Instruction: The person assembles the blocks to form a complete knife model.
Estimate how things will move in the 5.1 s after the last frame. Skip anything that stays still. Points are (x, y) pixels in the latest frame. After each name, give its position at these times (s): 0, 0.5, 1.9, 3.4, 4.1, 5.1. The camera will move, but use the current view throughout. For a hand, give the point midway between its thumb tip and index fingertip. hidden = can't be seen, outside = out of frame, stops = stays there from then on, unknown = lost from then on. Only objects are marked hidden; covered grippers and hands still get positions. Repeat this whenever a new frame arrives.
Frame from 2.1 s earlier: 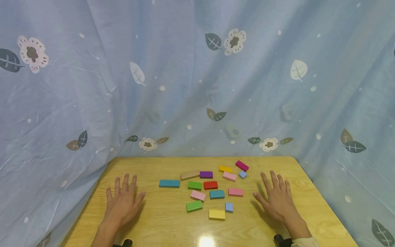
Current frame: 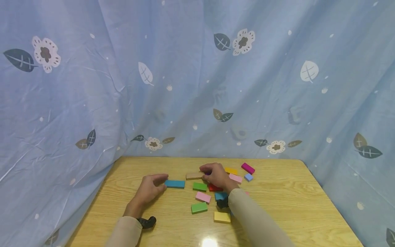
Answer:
long natural wood block: (196, 176) (191, 178) (192, 186) stops
purple block: hidden hidden (218, 176) (216, 180) (210, 185) (209, 186)
red block: (215, 188) (215, 188) (215, 188) (215, 188) (210, 192) (209, 194)
green block: (200, 187) (200, 187) (202, 195) stops
light pink block: (203, 197) (203, 197) (204, 204) (203, 207) stops
right hand: (202, 174) (198, 176) (198, 187) (219, 178) (213, 185) (212, 187)

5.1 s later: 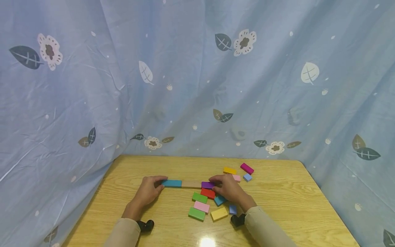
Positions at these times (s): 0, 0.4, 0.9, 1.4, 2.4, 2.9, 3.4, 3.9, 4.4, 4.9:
light pink block: (235, 178) (235, 178) (235, 178) (235, 178) (234, 179) (225, 184) stops
right hand: (211, 186) (212, 187) (211, 186) (228, 175) (238, 179) (229, 184) stops

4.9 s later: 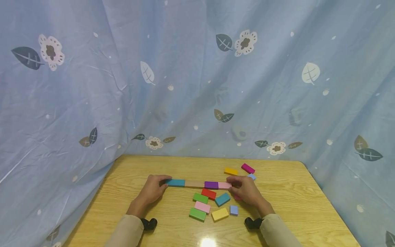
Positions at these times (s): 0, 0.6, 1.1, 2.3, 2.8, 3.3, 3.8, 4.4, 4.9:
rose pink block: (239, 196) (239, 196) (241, 196) (239, 186) stops
right hand: (229, 186) (234, 185) (246, 195) (244, 186) (243, 186) (243, 185) (230, 187) (212, 195) (215, 195)

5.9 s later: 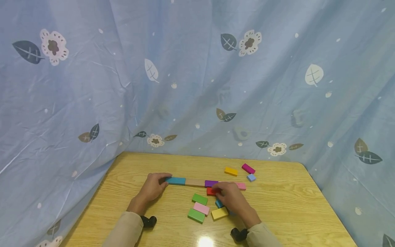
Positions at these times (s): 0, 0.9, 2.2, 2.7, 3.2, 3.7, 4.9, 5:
green block: (200, 199) (200, 199) (201, 196) (199, 191) stops
right hand: (214, 194) (214, 192) (206, 197) (202, 192) (202, 190) (202, 191) (226, 196) (227, 198)

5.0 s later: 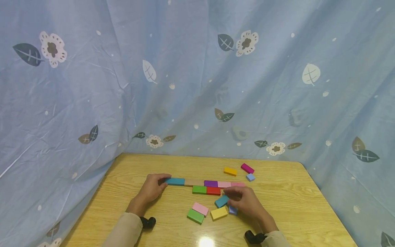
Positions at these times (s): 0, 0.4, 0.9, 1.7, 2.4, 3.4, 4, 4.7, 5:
short teal block: (222, 201) (222, 202) (224, 201) (213, 196) (204, 197) (198, 197) stops
right hand: (226, 198) (225, 199) (227, 199) (218, 196) (208, 198) (200, 201) (200, 199) (200, 198) (204, 197)

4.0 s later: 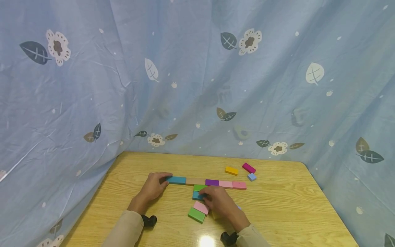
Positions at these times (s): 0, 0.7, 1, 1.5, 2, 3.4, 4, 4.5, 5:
pale yellow block: (220, 213) (220, 213) (220, 213) (220, 213) (220, 213) (214, 197) (211, 197) hidden hidden
right hand: (201, 198) (201, 197) (205, 196) (220, 206) (222, 212) (216, 200) (211, 198) (202, 198) (205, 197)

